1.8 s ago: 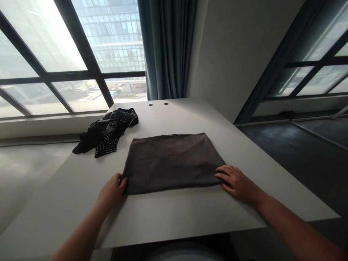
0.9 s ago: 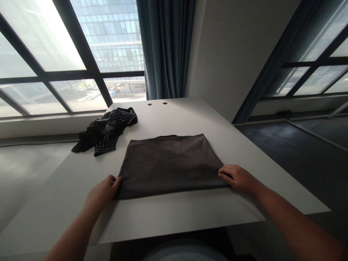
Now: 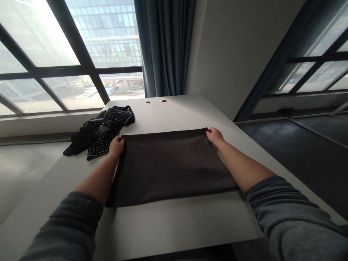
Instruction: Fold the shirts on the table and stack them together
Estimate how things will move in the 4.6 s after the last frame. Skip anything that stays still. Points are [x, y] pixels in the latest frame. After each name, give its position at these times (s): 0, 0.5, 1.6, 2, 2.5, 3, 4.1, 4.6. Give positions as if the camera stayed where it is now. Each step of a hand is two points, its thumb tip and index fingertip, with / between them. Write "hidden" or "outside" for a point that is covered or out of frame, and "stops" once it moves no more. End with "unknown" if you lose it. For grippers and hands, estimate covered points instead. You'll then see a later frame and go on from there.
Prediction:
left hand: [125, 139]/[124, 141] [128, 141]/[124, 139] [168, 201]/[173, 183] [171, 196]/[175, 190] [168, 193]/[169, 190] [167, 195]/[169, 192] [131, 183]/[129, 174] [125, 189]/[127, 176]
right hand: [207, 132]/[206, 133] [203, 136]/[204, 133] [184, 157]/[183, 148] [185, 157]/[184, 149] [187, 159]/[183, 153] [185, 189]/[177, 180] [185, 199]/[176, 180] [196, 197]/[186, 182]

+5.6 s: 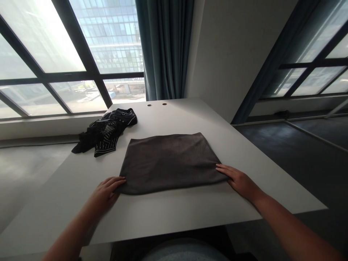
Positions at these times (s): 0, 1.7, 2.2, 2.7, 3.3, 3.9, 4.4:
dark gray shirt: [170, 162] [172, 160] [171, 168] [170, 170] [170, 169] stops
left hand: [117, 191]/[126, 181] [80, 131]/[80, 131] [126, 141]/[126, 141] [129, 147]/[126, 140] [137, 155]/[134, 148] [124, 181]/[117, 176] [124, 180]/[121, 178]
right hand: [229, 177]/[215, 169] [261, 117]/[261, 115] [204, 133]/[204, 132] [200, 140]/[201, 133] [195, 149]/[194, 142] [164, 174]/[163, 161] [162, 176]/[162, 163]

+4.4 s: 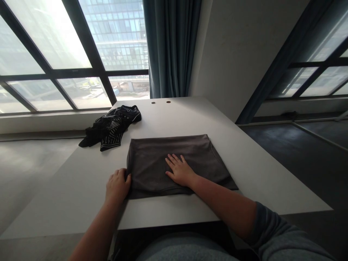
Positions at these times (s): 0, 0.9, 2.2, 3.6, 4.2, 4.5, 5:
dark gray shirt: [176, 164] [175, 165] [171, 165] [198, 161] [198, 161] [199, 164] [200, 165]
left hand: [128, 174]/[126, 172] [127, 175]/[122, 169] [129, 177]/[126, 175] [234, 178]/[232, 175] [235, 182]/[229, 171] [192, 146]/[187, 139] [192, 153]/[188, 144]
right hand: [165, 172]/[165, 159] [165, 172]/[165, 160] [137, 147]/[135, 149] [212, 143]/[207, 142] [200, 144]/[200, 137] stops

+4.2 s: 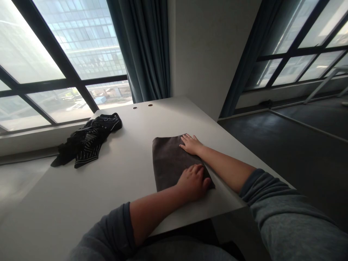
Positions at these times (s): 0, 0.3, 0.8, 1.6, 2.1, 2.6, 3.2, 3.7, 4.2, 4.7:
left hand: [209, 179]/[205, 169] [171, 149]/[166, 142] [171, 156]/[167, 147] [178, 186]/[180, 173] [157, 162]/[156, 154] [156, 161]/[158, 152] [156, 162]/[157, 154] [156, 163]/[157, 156] [153, 186]/[162, 178] [155, 195]/[166, 188]
right hand: [180, 145]/[180, 137] [180, 145]/[181, 138] [181, 145]/[180, 139] [188, 143]/[186, 138] [189, 150]/[186, 144] [190, 150]/[188, 142] [190, 154]/[187, 146] [191, 154]/[188, 147] [198, 169]/[190, 165] [204, 190]/[194, 174]

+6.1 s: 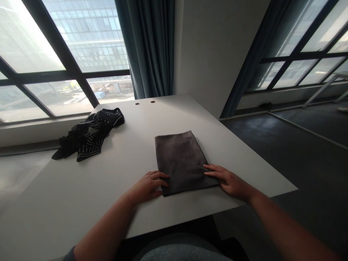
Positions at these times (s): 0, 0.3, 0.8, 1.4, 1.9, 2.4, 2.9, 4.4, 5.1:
dark gray shirt: [182, 161] [182, 161] [182, 162] [182, 162] [183, 161] [184, 162] [184, 162] [181, 154] [179, 151]
left hand: [160, 192]/[168, 188] [161, 193]/[168, 189] [164, 192]/[168, 185] [164, 191]/[171, 177] [162, 178]/[162, 166] [165, 187]/[165, 170] [164, 188]/[163, 175] [168, 169]/[168, 170] [156, 156]/[150, 158]
right hand: [220, 182]/[204, 174] [222, 184]/[204, 174] [207, 159]/[199, 152] [188, 143]/[190, 135] [188, 137]/[189, 130] [180, 136]/[182, 135] [181, 134]/[182, 134] [183, 131]/[184, 132] [189, 131]/[192, 133]

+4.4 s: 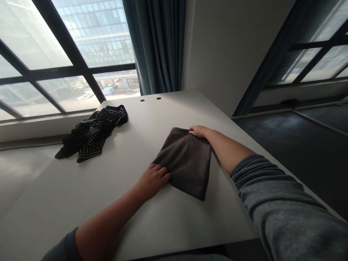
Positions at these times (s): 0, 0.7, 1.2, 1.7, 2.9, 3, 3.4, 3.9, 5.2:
dark gray shirt: [185, 159] [183, 155] [182, 155] [179, 135] [179, 124] [179, 124] [180, 124] [186, 121] [189, 122]
left hand: [168, 178]/[168, 178] [156, 160]/[150, 162] [161, 160]/[151, 154] [153, 132]/[152, 130] [164, 136]/[167, 137] [165, 137]/[168, 138] [164, 133]/[163, 129] [176, 136]/[174, 129] [148, 158]/[150, 149]
right hand: [188, 133]/[189, 133] [196, 132]/[199, 135] [192, 132]/[193, 131] [195, 120]/[196, 119] [191, 130]/[189, 125] [192, 130]/[189, 125] [201, 124]/[204, 125] [205, 119]/[209, 116] [179, 141]/[178, 137]

